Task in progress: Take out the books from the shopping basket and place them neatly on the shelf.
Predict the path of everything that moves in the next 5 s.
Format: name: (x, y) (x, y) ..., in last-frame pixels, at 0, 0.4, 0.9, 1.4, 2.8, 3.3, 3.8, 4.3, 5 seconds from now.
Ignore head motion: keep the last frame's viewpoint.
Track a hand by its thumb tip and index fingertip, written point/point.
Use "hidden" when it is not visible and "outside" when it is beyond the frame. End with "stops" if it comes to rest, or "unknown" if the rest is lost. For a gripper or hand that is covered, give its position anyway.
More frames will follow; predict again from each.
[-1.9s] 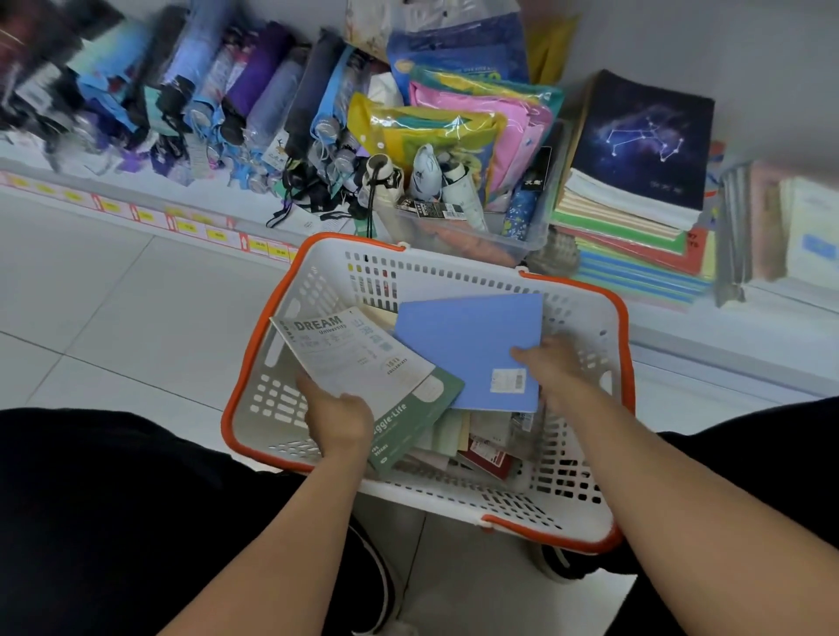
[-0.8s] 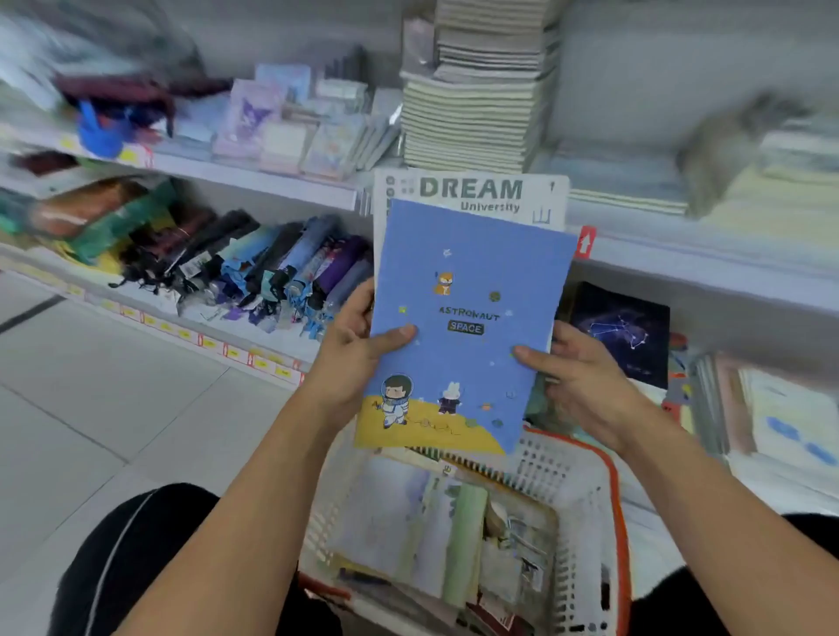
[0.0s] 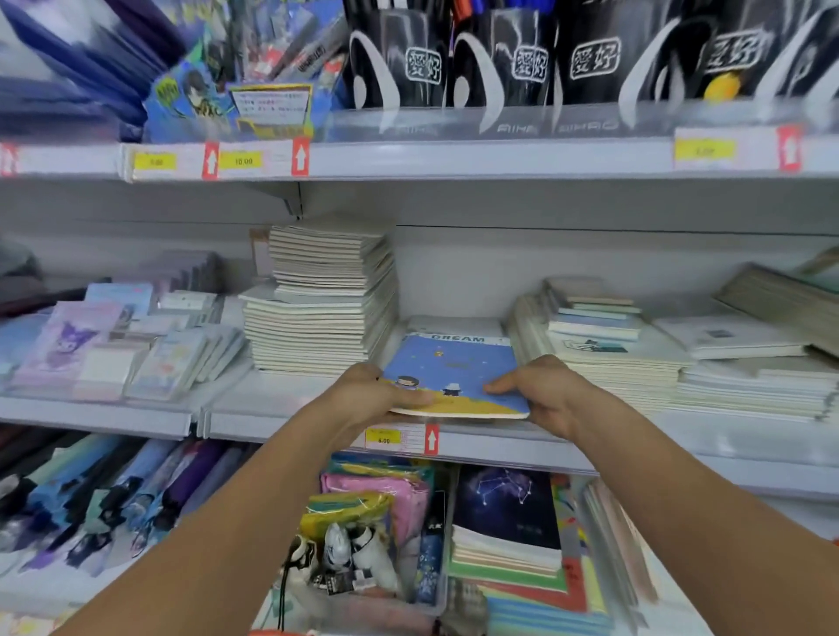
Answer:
blue and yellow astronaut notebook: (454, 374) (447, 359) (448, 344) (450, 344) hidden hidden (460, 338) stops
yellow cartoon girl notebook: outside outside outside outside outside outside outside outside (352, 464)
left hand: (434, 405)/(413, 388) (435, 397)/(401, 386) (414, 377)/(392, 371) (410, 361)/(389, 366) outside outside outside outside (229, 512)/(192, 467)
right hand: (484, 396)/(493, 383) (458, 399)/(489, 365) (469, 380)/(493, 376) (483, 371)/(502, 363) outside outside (441, 608)/(428, 615) outside (425, 505)/(416, 471)

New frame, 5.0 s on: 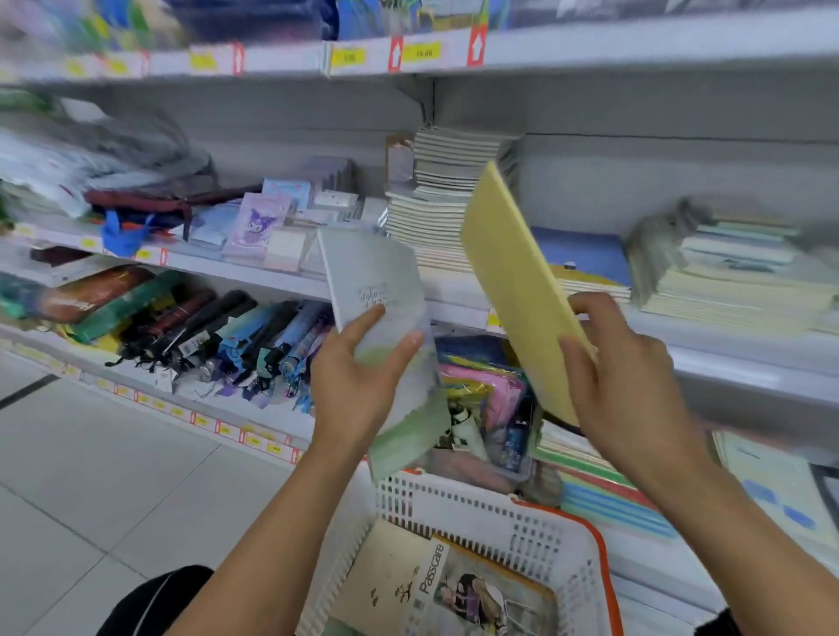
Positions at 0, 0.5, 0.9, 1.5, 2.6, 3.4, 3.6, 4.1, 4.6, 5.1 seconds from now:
white and green landscape notebook: (383, 344) (468, 174) (559, 201) (538, 231) hidden hidden hidden hidden hidden hidden
yellow cartoon girl notebook: (524, 295) (492, 319) (581, 282) (593, 265) (580, 238) hidden hidden hidden hidden hidden
Passcare notebook with orange spine: (482, 597) (482, 597) (482, 597) (482, 597) (482, 597) (482, 597) (447, 577) (433, 568) (415, 565) (389, 551)
cream notebook with ink drawing: (380, 580) (380, 580) (380, 580) (380, 580) (380, 580) (380, 580) (380, 580) (380, 580) (404, 581) (419, 583)
left hand: (419, 328)/(385, 301) (451, 290)/(440, 259) (521, 278)/(520, 264) (565, 316)/(550, 284) (543, 276)/(524, 267) (398, 633)/outside (397, 627)/(392, 633) (419, 605)/(398, 635) (407, 578)/(414, 574) (352, 564)/(356, 556)
right hand: (562, 348)/(561, 319) (535, 285)/(547, 295) (617, 292)/(605, 294) (595, 322)/(597, 292) (601, 283)/(620, 286) (457, 623)/(477, 635) (461, 630)/(504, 634) (485, 630)/outside (468, 607)/(455, 577) (453, 611)/(459, 623)

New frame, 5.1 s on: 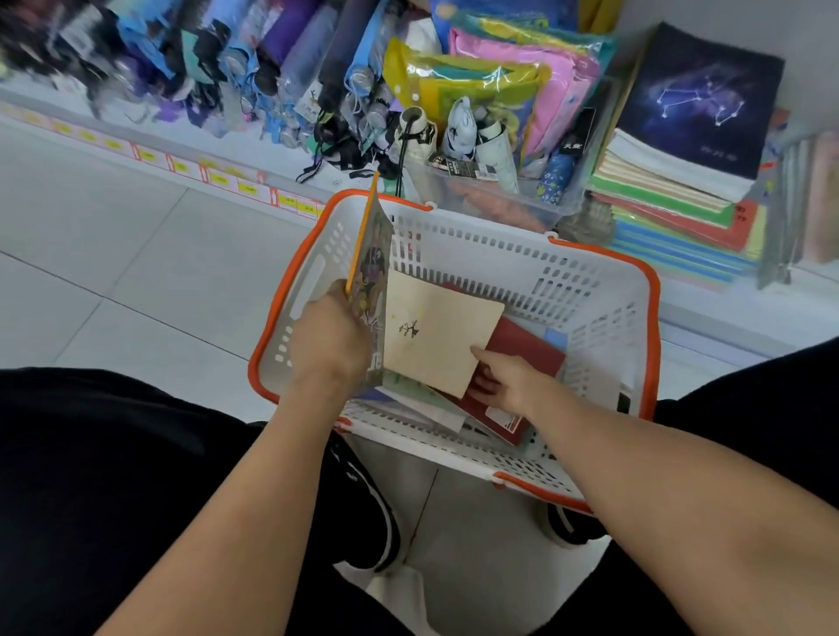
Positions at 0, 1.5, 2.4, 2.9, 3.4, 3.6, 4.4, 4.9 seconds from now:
Passcare notebook with orange spine: (371, 282) (459, 228) outside outside hidden hidden hidden hidden
cream notebook with ink drawing: (433, 332) (456, 281) (553, 79) outside outside outside hidden hidden
dark red and white DREAM notebook: (514, 367) (514, 367) (514, 367) (514, 367) (514, 367) (514, 367) (514, 367) (464, 347)
left hand: (345, 307)/(349, 299) (409, 309)/(416, 278) (439, 146)/(450, 121) outside outside outside (431, 270)/(421, 270) (418, 336)/(417, 344)
right hand: (465, 349)/(471, 358) (484, 303)/(497, 276) (626, 41)/(626, 18) outside outside outside (464, 313)/(480, 293) (491, 393)/(530, 333)

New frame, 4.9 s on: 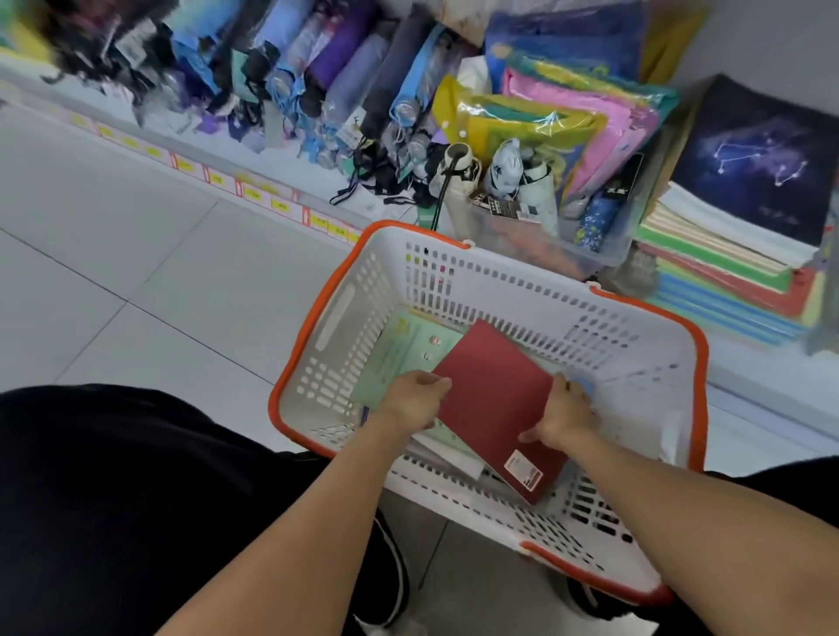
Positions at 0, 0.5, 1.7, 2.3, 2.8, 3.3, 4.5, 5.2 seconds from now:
dark red and white DREAM notebook: (502, 407) (466, 376) (412, 323) outside outside outside hidden hidden
light green cartoon notebook: (404, 357) (404, 357) (591, 250) (530, 255) outside outside outside hidden
green and white DREAM notebook: hidden (560, 452) (560, 452) (560, 452) (560, 452) hidden hidden (503, 408)
left hand: (446, 380)/(444, 386) (465, 345)/(476, 352) (390, 309)/(408, 288) (445, 135)/(407, 94) outside outside outside (441, 407)/(423, 416)
right hand: (515, 441)/(559, 379) (466, 384)/(469, 379) (732, 197)/(713, 175) (655, 336)/(656, 254) outside outside outside (509, 433)/(549, 382)

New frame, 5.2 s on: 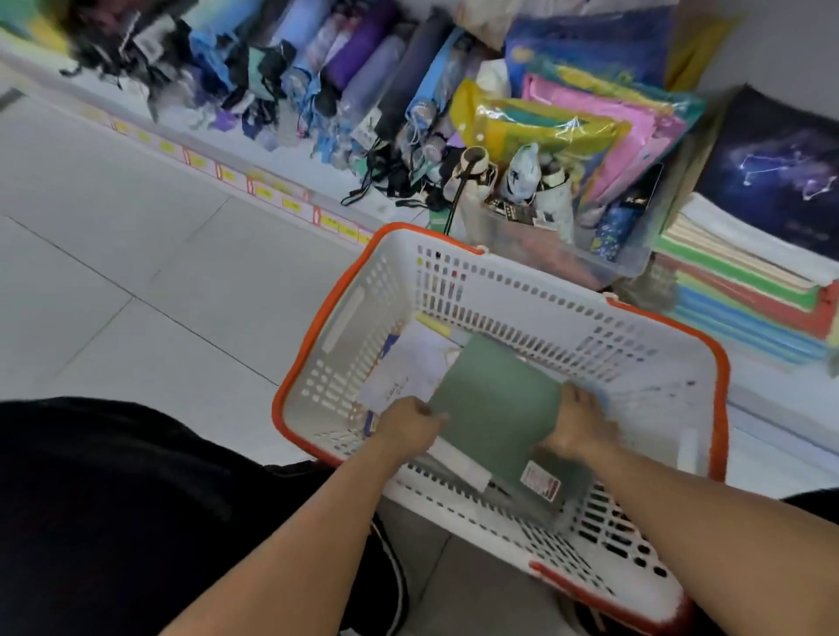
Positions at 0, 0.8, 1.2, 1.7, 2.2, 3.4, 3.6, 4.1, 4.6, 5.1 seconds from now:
green and white DREAM notebook: (511, 420) (443, 456) (389, 401) (497, 430) hidden hidden hidden hidden hidden hidden
pale lavender illustrated notebook: (409, 374) (459, 396) (457, 400) (598, 271) (781, 15) outside outside hidden hidden hidden
gray notebook with picture cover: hidden (590, 486) (590, 486) (590, 486) (590, 486) hidden hidden (515, 429) (499, 438) (441, 407)
dark blue astronaut notebook with clouds: (399, 481) (399, 481) (399, 481) (399, 481) (399, 481) (399, 481) (399, 481) (399, 481) (399, 481) (486, 398)
left hand: (449, 417)/(430, 426) (420, 399)/(429, 403) (387, 383)/(376, 305) (445, 223)/(472, 282) unknown
right hand: (517, 446)/(559, 394) (496, 419)/(518, 385) (500, 385)/(508, 377) (772, 233)/(723, 216) outside outside outside (517, 441)/(546, 403) (513, 426)/(529, 407) (509, 399)/(529, 405)

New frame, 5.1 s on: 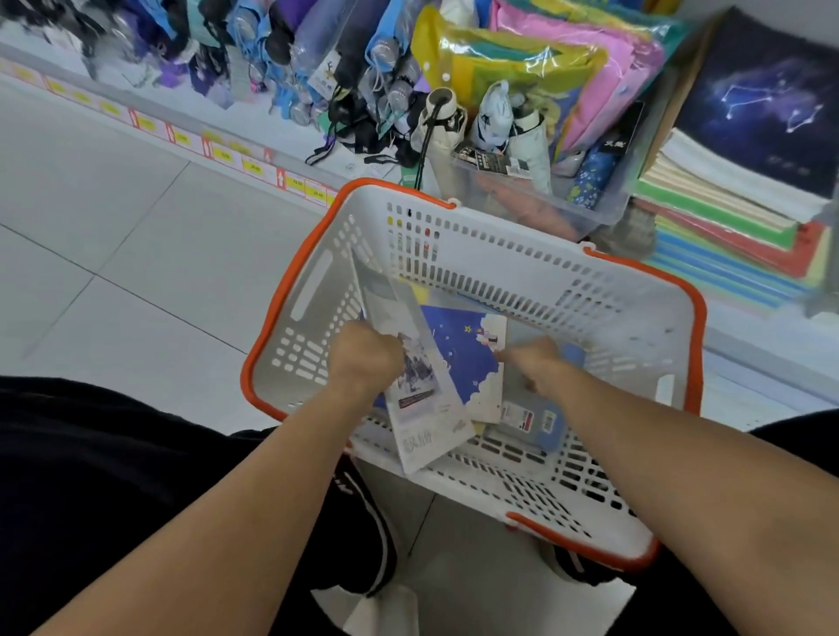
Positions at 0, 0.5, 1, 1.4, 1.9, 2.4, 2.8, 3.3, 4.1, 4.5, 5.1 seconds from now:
gray notebook with picture cover: (413, 367) (407, 390) (455, 367) hidden hidden hidden hidden hidden hidden hidden hidden
dark blue astronaut notebook with clouds: (461, 357) (447, 319) (482, 180) (514, 136) outside outside hidden outside hidden hidden hidden
gray notebook with picture cover: (522, 393) (522, 393) (522, 393) (522, 393) hidden hidden hidden hidden (475, 355) (470, 373) (410, 343)
plain yellow notebook: (403, 289) (403, 289) (403, 289) (403, 289) (403, 289) (403, 289) (403, 289) (403, 289) (403, 289) (403, 289) (476, 353)
left hand: (381, 340)/(385, 344) (355, 335)/(330, 268) (327, 185)/(418, 230) (446, 60)/outside unknown
right hand: (489, 357)/(510, 363) (480, 284)/(472, 279) (610, 197)/(591, 175) (694, 169)/(692, 110) unknown

